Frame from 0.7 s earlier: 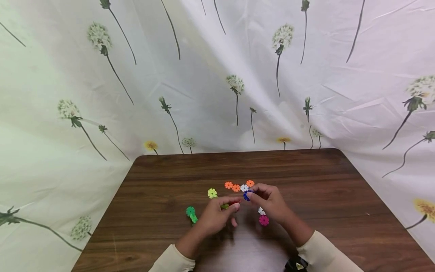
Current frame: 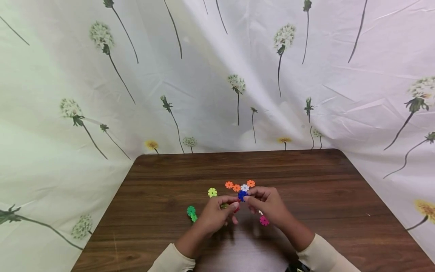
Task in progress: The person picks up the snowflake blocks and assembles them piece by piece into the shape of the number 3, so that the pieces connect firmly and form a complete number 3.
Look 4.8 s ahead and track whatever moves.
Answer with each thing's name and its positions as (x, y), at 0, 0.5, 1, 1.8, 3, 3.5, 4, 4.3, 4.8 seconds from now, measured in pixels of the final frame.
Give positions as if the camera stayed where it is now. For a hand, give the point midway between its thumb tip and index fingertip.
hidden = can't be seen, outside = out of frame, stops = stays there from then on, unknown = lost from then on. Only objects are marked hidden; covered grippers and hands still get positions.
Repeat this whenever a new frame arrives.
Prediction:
green, yellow and red snowflake block chain: (194, 216) (193, 217) (191, 217) (191, 219) (192, 219) (192, 217) (189, 217) (196, 214) (202, 209)
blue snowflake block: (242, 196) (242, 197) (241, 197) (240, 200) (243, 205) (242, 207) (240, 207) (234, 206) (233, 207)
white snowflake block: (263, 211) (263, 211) (263, 211) (261, 207) (247, 196) (244, 199) (242, 200) (240, 201) (239, 202)
right hand: (237, 199) (235, 203) (242, 194) (253, 210) (238, 196) (234, 199) (232, 198) (240, 199) (254, 218)

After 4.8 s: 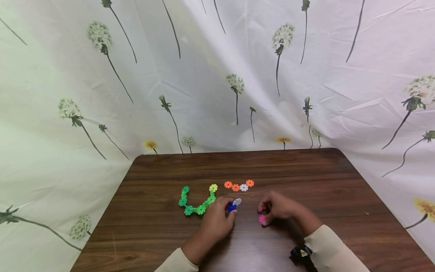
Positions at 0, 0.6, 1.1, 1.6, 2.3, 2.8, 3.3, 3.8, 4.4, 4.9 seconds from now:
green, yellow and red snowflake block chain: (200, 209) (202, 200) stops
blue snowflake block: (231, 207) (228, 211) (226, 213) (225, 213) (225, 213) (225, 214) (226, 216) stops
white snowflake block: (237, 202) (235, 206) (235, 209) (235, 207) (234, 208) (233, 208) (232, 210) stops
pink snowflake block: (262, 219) (257, 213) (247, 204) (244, 204) (241, 207) (241, 207) (239, 208) stops
right hand: (252, 218) (248, 215) (238, 205) (235, 204) (231, 206) (230, 206) (237, 196) (240, 183) (241, 183) (244, 186)

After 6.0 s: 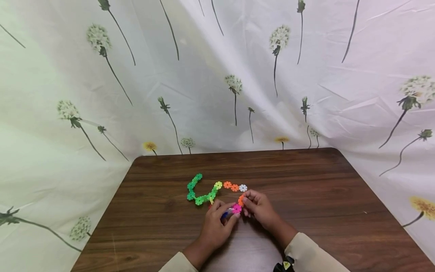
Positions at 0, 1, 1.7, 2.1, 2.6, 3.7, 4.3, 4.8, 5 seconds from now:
pink snowflake block: (237, 209) (236, 209) (231, 214) (226, 216) stops
orange snowflake block: (241, 200) (239, 202) (234, 207) (231, 209) stops
orange snowflake block: (235, 187) (235, 187) (235, 187) (235, 187) (235, 187) (238, 188) (236, 201) stops
right hand: (232, 200) (229, 202) (226, 205) (227, 201) (227, 185) (229, 185) (227, 198) stops

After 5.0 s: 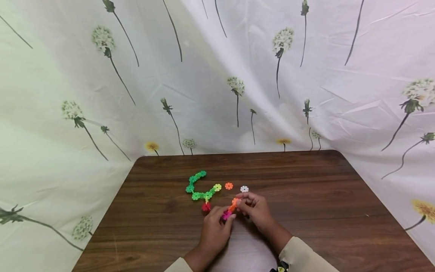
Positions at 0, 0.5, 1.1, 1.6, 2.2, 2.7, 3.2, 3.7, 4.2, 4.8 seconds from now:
orange snowflake block: (232, 209) (230, 209) (230, 210) (228, 211) (224, 212) stops
orange snowflake block: (229, 186) (229, 186) (229, 186) (229, 186) (229, 186) (229, 186) (229, 186) (233, 188) (237, 195) (236, 199)
right hand: (227, 200) (226, 202) (225, 204) (224, 206) (227, 187) (222, 182) (220, 185) (223, 187) (228, 195) (228, 200)

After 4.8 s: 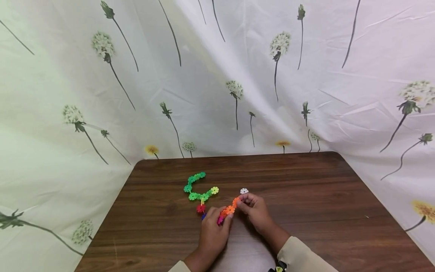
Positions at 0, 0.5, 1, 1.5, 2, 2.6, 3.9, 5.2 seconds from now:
blue snowflake block: (203, 216) (203, 216) hidden hidden hidden hidden (199, 222) (196, 224)
orange snowflake block: (230, 210) (229, 210) (229, 210) (228, 212) (226, 217) (225, 216) (225, 215) (222, 217)
orange snowflake block: (236, 202) (235, 204) (234, 204) (232, 207) (230, 211) (230, 211) (230, 209) (227, 212)
white snowflake block: (244, 191) (244, 191) (244, 191) (244, 191) (244, 191) (244, 191) (245, 194) (233, 207)
right hand: (228, 202) (226, 206) (226, 207) (225, 208) (223, 211) (229, 201) (235, 193) (224, 205)

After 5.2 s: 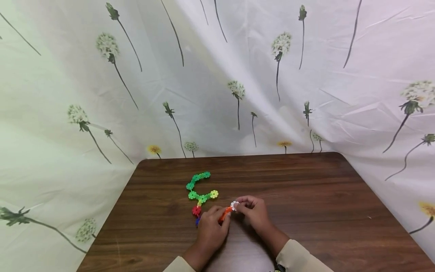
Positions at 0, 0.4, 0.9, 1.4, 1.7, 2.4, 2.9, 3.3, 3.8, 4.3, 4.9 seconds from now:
green, yellow and red snowflake block chain: (194, 196) (194, 195) (194, 195) (198, 197) (197, 196) (201, 187) (203, 186) (219, 185) (228, 196) (240, 197) (256, 195)
blue snowflake block: (198, 221) (198, 221) (200, 219) (209, 220) (213, 221) (218, 216) (219, 213) (217, 201) (211, 186) (219, 181) (238, 184)
white snowflake block: hidden hidden hidden hidden (217, 218) (224, 215) (225, 211) (224, 198) (217, 180) (221, 174) (236, 175)
pink snowflake block: hidden hidden hidden (224, 222) (224, 218) (231, 215) (232, 212) (232, 197) (220, 175) (223, 164) (234, 166)
orange snowflake block: hidden hidden hidden (229, 216) (229, 213) (236, 210) (238, 206) (238, 191) (229, 170) (231, 159) (237, 162)
orange snowflake block: (224, 215) (227, 214) (230, 212) (234, 211) (234, 208) (241, 205) (243, 202) (243, 187) (236, 167) (236, 155) (238, 159)
orange snowflake block: (228, 210) (228, 210) (229, 211) (237, 206) (238, 203) (246, 200) (248, 197) (249, 183) (245, 164) (242, 153) (238, 156)
white snowflake block: (235, 206) (234, 205) (234, 205) (241, 201) (243, 199) (251, 196) (252, 194) (255, 179) (254, 161) (248, 148) (238, 154)
left hand: (220, 211) (221, 209) (224, 209) (226, 211) (220, 214) (209, 205) (209, 206) (208, 197) (211, 187) (219, 185) (240, 187)
right hand: (226, 203) (226, 204) (226, 201) (233, 197) (236, 195) (244, 191) (245, 189) (249, 184) (249, 183) (238, 192) (241, 191)

